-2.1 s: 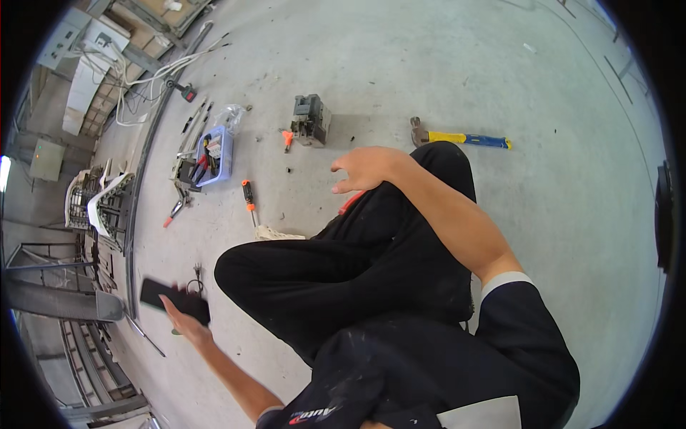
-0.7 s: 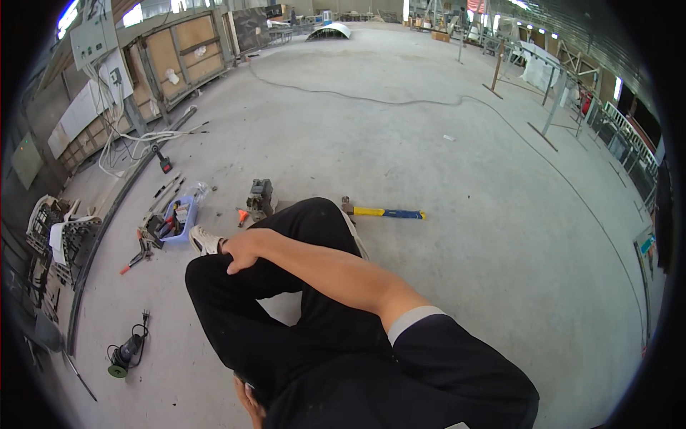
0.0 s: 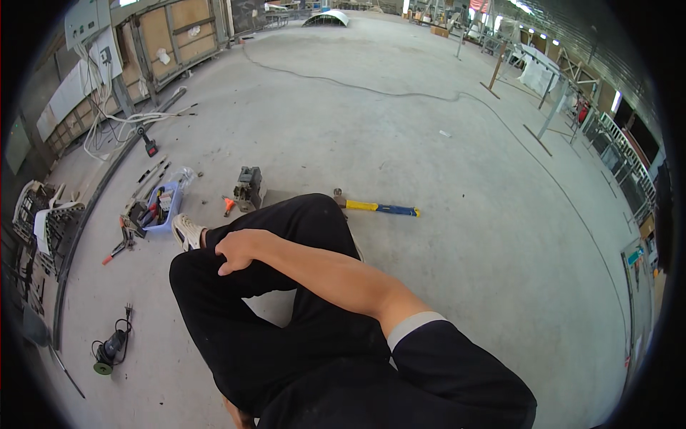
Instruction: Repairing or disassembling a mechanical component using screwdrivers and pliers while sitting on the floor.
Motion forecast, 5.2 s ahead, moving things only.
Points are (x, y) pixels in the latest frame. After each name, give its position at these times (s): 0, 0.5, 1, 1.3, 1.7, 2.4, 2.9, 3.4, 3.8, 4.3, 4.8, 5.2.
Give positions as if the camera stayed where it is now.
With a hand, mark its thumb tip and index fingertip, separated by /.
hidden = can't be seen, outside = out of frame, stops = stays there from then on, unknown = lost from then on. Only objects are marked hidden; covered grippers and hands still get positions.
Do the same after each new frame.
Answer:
left hand: (233, 387)/(226, 377) (234, 385)/(227, 373) (251, 395)/(230, 383) (233, 383)/(221, 376) (253, 395)/(248, 389) (223, 385)/(236, 377) (257, 395)/(259, 395) (255, 415)/(250, 398) (114, 305)/(125, 298) (234, 215)/(237, 215) (221, 237)/(219, 229) (251, 258)/(253, 248)
right hand: (224, 276)/(221, 257) (222, 274)/(229, 258) (224, 274)/(227, 259) (228, 274)/(230, 257) (229, 270)/(231, 252) (230, 268)/(233, 249) (227, 261)/(230, 244) (270, 167)/(275, 152) (289, 169)/(295, 166) (285, 217)/(290, 208) (291, 213)/(297, 213) (289, 224)/(289, 220)

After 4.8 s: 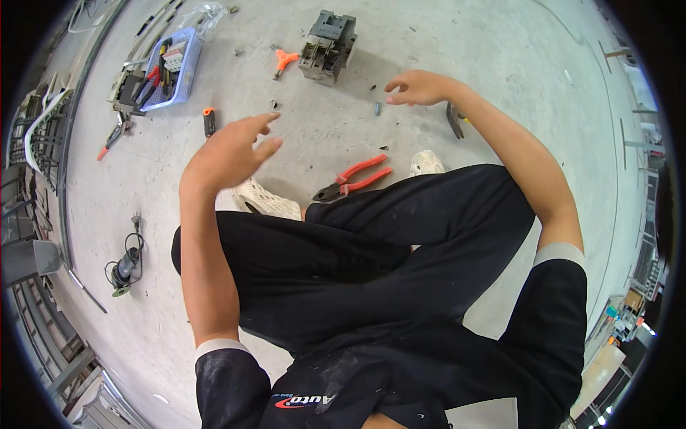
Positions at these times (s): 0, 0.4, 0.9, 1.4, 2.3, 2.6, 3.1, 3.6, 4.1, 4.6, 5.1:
small silver bolt: (377, 108) (377, 108) (389, 125) (391, 130) (395, 137) stops
left hand: (276, 143)/(269, 119) (330, 192)/(329, 163) (335, 189)/(329, 160) stops
right hand: (389, 100)/(392, 95) (379, 112)/(377, 101) (394, 127)/(393, 114) (405, 129)/(408, 125) (399, 135)/(404, 127) (394, 131)/(403, 125) (393, 131)/(403, 125) (393, 133)/(403, 128) (391, 129)/(400, 122) unknown

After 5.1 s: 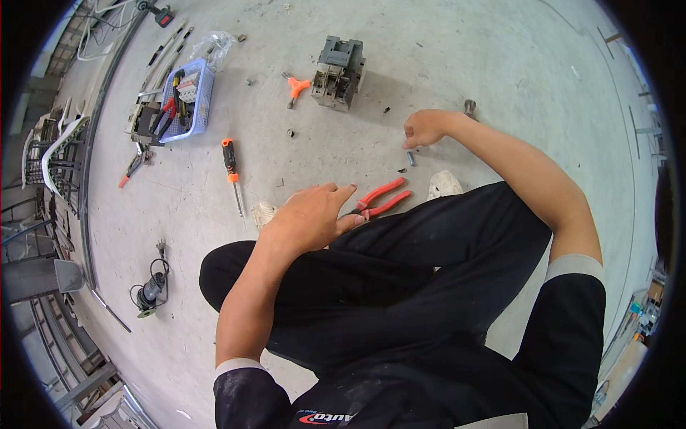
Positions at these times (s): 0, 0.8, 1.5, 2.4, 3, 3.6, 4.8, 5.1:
left hand: (361, 219)/(348, 190) (360, 222)/(354, 168) (360, 221)/(351, 181) (361, 220)/(351, 183) (361, 220)/(350, 183) (361, 221)/(350, 183) (361, 221)/(352, 187) (363, 222)/(354, 192)

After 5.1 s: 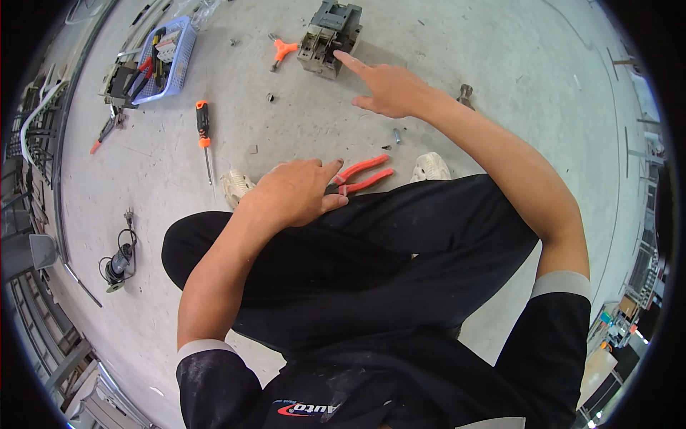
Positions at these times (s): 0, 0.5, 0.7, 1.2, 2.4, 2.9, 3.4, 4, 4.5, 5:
gray electrical contactor: (329, 39) (329, 39) (329, 39) (330, 40) (325, 58) (328, 50) stops
left hand: (340, 200)/(333, 166) (340, 195)/(333, 163) (335, 185)/(324, 160) (339, 193)/(328, 167) (339, 184)/(327, 156) (336, 181)/(324, 155) (338, 178)/(326, 155) (340, 180)/(327, 157) (342, 182)/(330, 153) (344, 188)/(332, 154)
right hand: (355, 97)/(338, 55) (364, 87)/(350, 60) (357, 72)/(351, 55) (347, 52)/(349, 44) (338, 93)/(334, 75) (353, 112)/(367, 103) (370, 118)/(381, 109) stops

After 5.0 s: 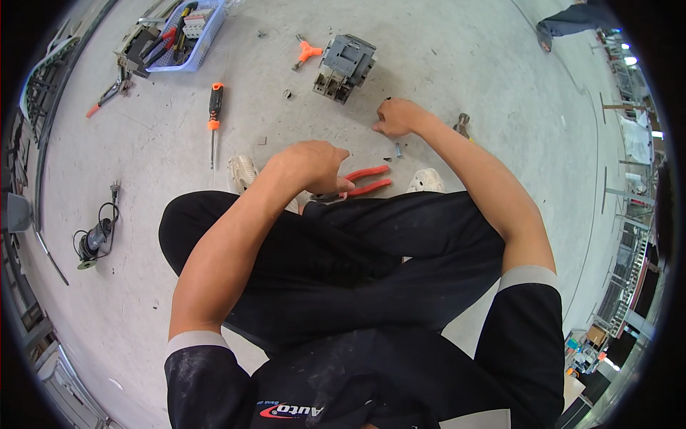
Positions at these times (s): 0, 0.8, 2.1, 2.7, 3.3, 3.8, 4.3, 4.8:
left hand: (350, 188)/(340, 156) (351, 183)/(340, 157) (353, 203)/(344, 169) (347, 201)/(340, 169) (348, 198)/(341, 166) (351, 197)/(344, 166) unknown
right hand: (375, 129)/(386, 123) (364, 72)/(379, 95) (397, 171)/(407, 157) (380, 161)/(382, 145) (383, 153)/(385, 138) (387, 151)/(394, 142) (387, 148)/(392, 138) (386, 149)/(389, 135)

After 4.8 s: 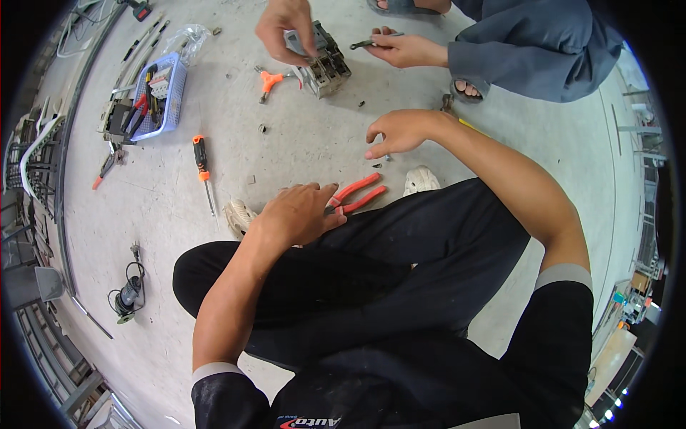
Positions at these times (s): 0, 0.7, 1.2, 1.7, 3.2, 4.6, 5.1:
orange and black screwdriver: (204, 174) (204, 174) (204, 174) (204, 174) (343, 129) (404, 65) (391, 68)
left hand: (340, 219)/(330, 189) (341, 217)/(330, 188) (341, 218)/(330, 187) (340, 219)/(330, 186) (316, 151)/(312, 133) (323, 110)/(331, 115) (326, 111)/(329, 118)
right hand: (369, 159)/(373, 141) (370, 157)/(375, 141) (371, 157)/(377, 142) (371, 156)/(377, 141) (344, 146)/(358, 131) (440, 54)/(458, 78) (421, 60)/(434, 81)

